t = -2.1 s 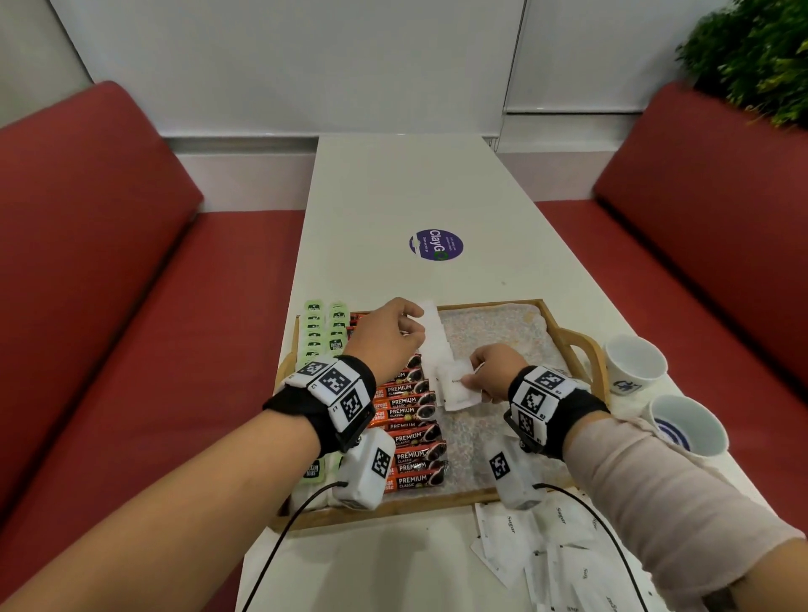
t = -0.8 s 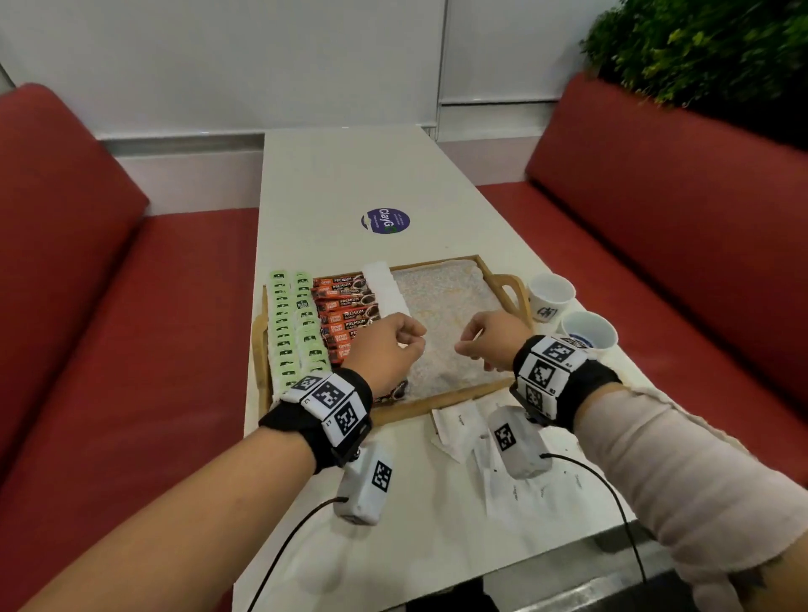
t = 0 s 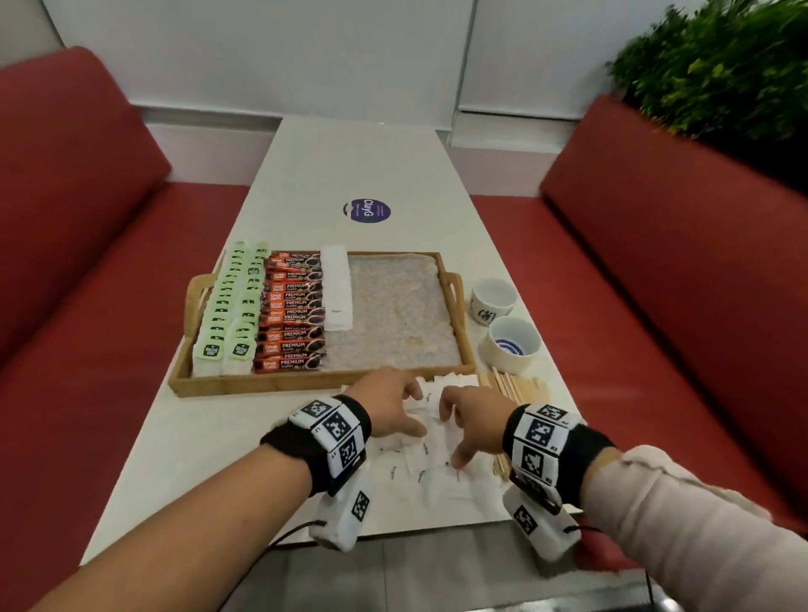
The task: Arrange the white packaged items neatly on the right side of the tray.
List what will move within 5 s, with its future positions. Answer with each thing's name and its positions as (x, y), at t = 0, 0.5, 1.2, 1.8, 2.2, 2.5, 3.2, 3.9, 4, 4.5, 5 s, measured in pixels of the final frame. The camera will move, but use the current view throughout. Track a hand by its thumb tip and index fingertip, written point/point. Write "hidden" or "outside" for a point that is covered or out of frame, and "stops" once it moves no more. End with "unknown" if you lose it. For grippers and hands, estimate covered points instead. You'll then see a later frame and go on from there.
bunch of white sugar packets: (432, 435) (410, 433) (357, 427) (329, 423) (322, 417) (316, 411) (296, 382) (295, 379) (294, 362) (276, 330) (278, 323)
left hand: (427, 431)/(420, 396) (388, 485)/(395, 407) (341, 469)/(345, 410) (328, 448)/(308, 412) (313, 438)/(303, 428) (305, 434)/(299, 422) (268, 410)/(255, 391) (269, 409)/(259, 376) (262, 387)/(254, 363) (218, 316)/(249, 316) (234, 324)/(241, 310)
right hand: (450, 467)/(443, 419) (446, 479)/(428, 421) (375, 463)/(360, 419) (334, 442)/(322, 412) (329, 434)/(313, 405) (313, 443)/(310, 405) (284, 419)/(290, 394) (263, 400)/(266, 386) (262, 376)/(267, 371) (233, 329)/(241, 325) (240, 331)/(259, 303)

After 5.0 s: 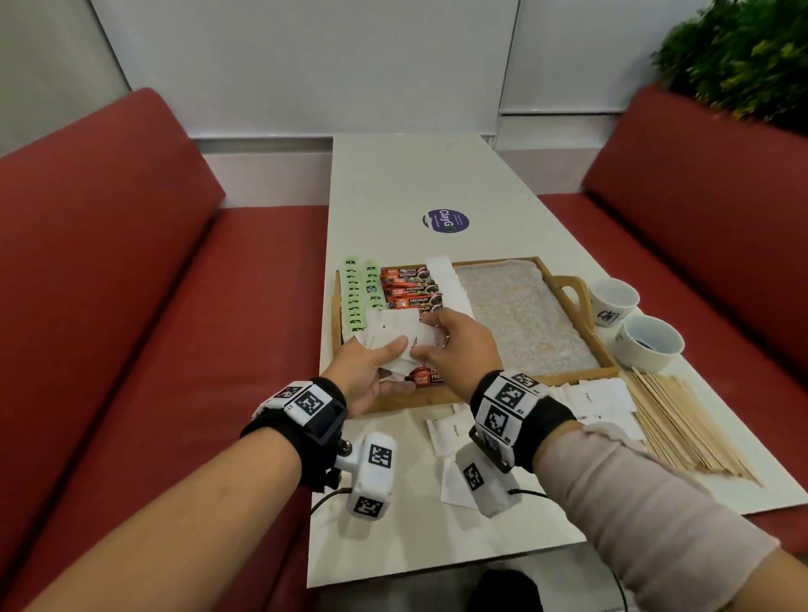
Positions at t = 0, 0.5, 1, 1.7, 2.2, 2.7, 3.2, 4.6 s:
bunch of white sugar packets: (398, 336) (404, 303) (419, 285) (422, 288) (428, 288) (441, 301) (428, 286) (428, 289)
white sugar packet: hidden (452, 320) (474, 325) (468, 338) (474, 331) (474, 331) (474, 331) hidden
white sugar packet: hidden hidden hidden hidden hidden (463, 294) (471, 279) (477, 339)
left hand: (407, 339)/(407, 326) (413, 298)/(413, 292) (427, 280)/(425, 278) (430, 291)/(433, 284) (441, 293)/(434, 283) (455, 303)/(452, 289) (442, 287)/(436, 275) (443, 294)/(435, 284)
right hand: (414, 346)/(423, 317) (466, 313)/(470, 317) (487, 327)/(489, 329) (478, 339)/(480, 340) (441, 294)/(452, 287) (467, 273)/(468, 263) (487, 282)/(490, 288) (450, 310)/(458, 303)

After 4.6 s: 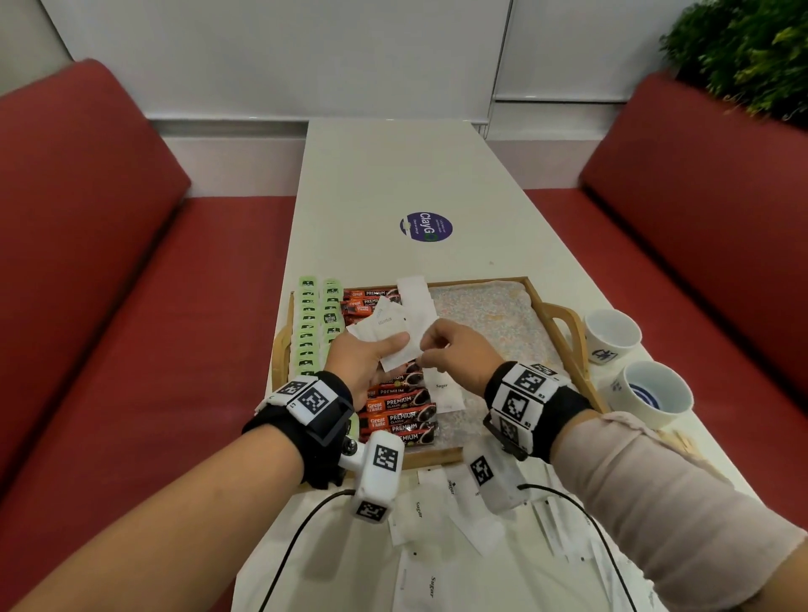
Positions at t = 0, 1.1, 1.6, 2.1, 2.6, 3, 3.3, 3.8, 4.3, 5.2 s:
white sugar packet: hidden (435, 350) (453, 360) (448, 404) (449, 407) (449, 407) (449, 407) hidden hidden hidden
white sugar packet: hidden hidden hidden hidden hidden (431, 338) (464, 335) (462, 407) (452, 416) (455, 424)
left hand: (407, 337)/(399, 321) (422, 343)/(417, 331) (396, 325)/(390, 315) (395, 328)/(390, 317) (407, 341)/(399, 326) (414, 337)/(411, 324) (392, 327)/(390, 320) (392, 331)/(389, 320) (377, 333)/(384, 324) (436, 433)/(418, 402)
right hand: (416, 357)/(425, 350) (435, 315)/(437, 309) (463, 349)/(474, 358) (447, 389)/(457, 388) (443, 331)/(445, 335) (432, 336)/(436, 340) (476, 334)/(470, 334) (459, 387)/(459, 384) (446, 393)/(451, 383) (467, 367)/(469, 365)

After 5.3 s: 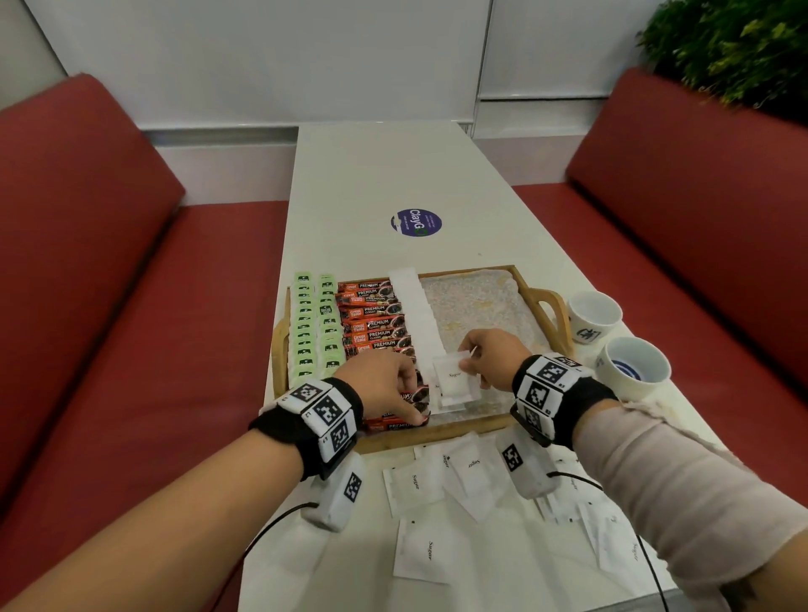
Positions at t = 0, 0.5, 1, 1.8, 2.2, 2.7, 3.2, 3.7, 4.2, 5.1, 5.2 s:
white sugar packet: (456, 379) (445, 404) stops
bunch of white sugar packets: (454, 471) (454, 471) (454, 471) (454, 471) (452, 476) (432, 481) (427, 478) (431, 474) (412, 471) (422, 476) (423, 463)
left hand: (425, 419)/(412, 394) (425, 421)/(416, 386) (429, 406)/(420, 383) (434, 482)/(440, 449) (416, 495)/(420, 442) (413, 503)/(409, 441) (425, 531)/(407, 448) (426, 529)/(418, 438) (415, 497)/(407, 446) (417, 497)/(413, 448) (421, 486)/(413, 452)
right hand: (460, 361)/(461, 356) (445, 397)/(455, 376) (446, 383)/(464, 366) (480, 456)/(498, 437) (471, 474)/(484, 441) (440, 497)/(452, 452) (424, 485)/(472, 436) (415, 493)/(439, 441) (421, 490)/(413, 460) (436, 487)/(422, 453) (435, 476)/(426, 439)

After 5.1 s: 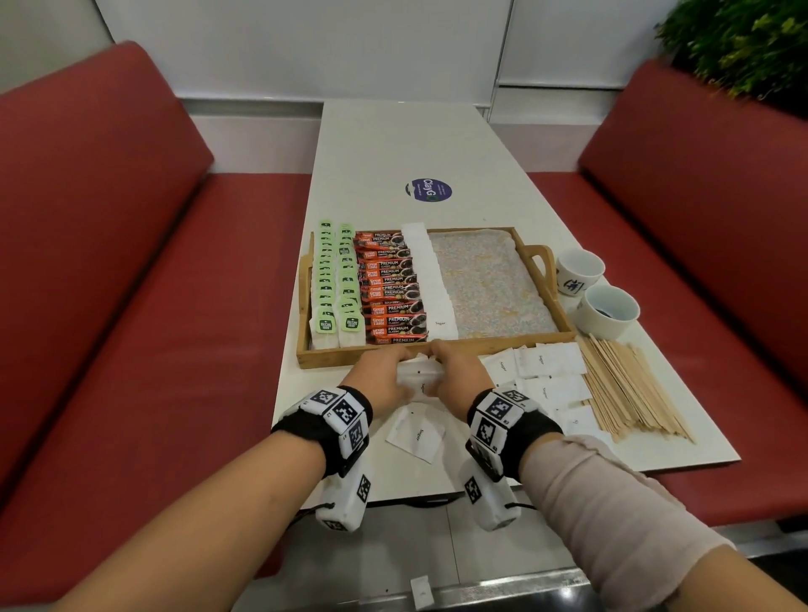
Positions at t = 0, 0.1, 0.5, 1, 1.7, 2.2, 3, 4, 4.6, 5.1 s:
bunch of white sugar packets: (419, 374) (421, 361) (413, 332) (394, 298) (389, 266) (397, 222) (398, 206) (396, 213) stops
white sugar packet: hidden hidden hidden hidden hidden hidden (457, 227) (439, 239) (443, 241) (447, 243)
white sugar packet: hidden hidden hidden hidden hidden hidden hidden hidden (417, 203) (450, 231)
left hand: (413, 391)/(413, 356) (418, 380)/(413, 355) (424, 358)/(417, 322) (407, 313)/(410, 294) (386, 258)/(406, 259) (413, 218)/(420, 217) (399, 207)/(400, 199) (399, 212)/(397, 206) (404, 211)/(406, 204) (396, 207)/(398, 206)
right hand: (430, 384)/(421, 359) (429, 375)/(425, 346) (420, 343)/(418, 309) (414, 289)/(432, 287) (388, 259)/(410, 271) (399, 210)/(418, 231) (458, 213)/(460, 225) (449, 235)/(455, 227) (425, 207)/(427, 212) (463, 229)/(464, 233)

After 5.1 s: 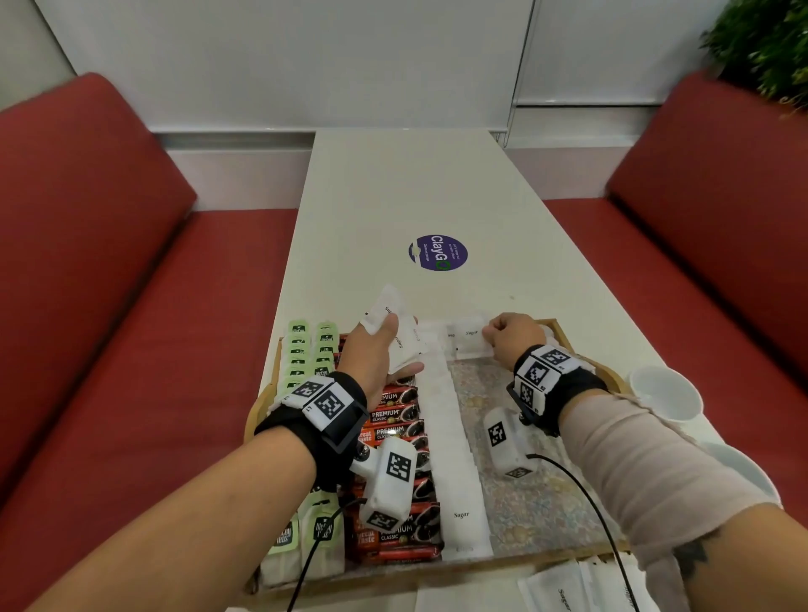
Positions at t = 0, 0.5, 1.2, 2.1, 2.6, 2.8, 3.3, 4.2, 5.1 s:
bunch of white sugar packets: (395, 328) (394, 328) (403, 327) (411, 327) (402, 323) (400, 323) (403, 327) (411, 353) (400, 338)
white sugar packet: (468, 336) (456, 345) (456, 352) hidden hidden hidden hidden hidden hidden
white sugar packet: hidden hidden hidden (437, 334) (468, 342) (460, 347) (457, 353) (466, 362) hidden
white sugar packet: hidden hidden hidden hidden hidden hidden hidden (450, 308) (463, 360)
left hand: (393, 315)/(396, 306) (394, 316)/(403, 308) (400, 320)/(406, 309) (420, 326)/(418, 313) (401, 310)/(407, 300) (401, 310)/(406, 300) (400, 321)/(408, 309) (416, 343)/(429, 328) (404, 327)/(406, 318)
right hand: (487, 328)/(489, 338) (472, 339)/(476, 341) (440, 312)/(446, 316) (447, 332)/(454, 339) (485, 343)/(487, 353) (475, 350)/(479, 361) (473, 354)/(479, 361) (470, 307)/(471, 317) (472, 344)/(472, 342)

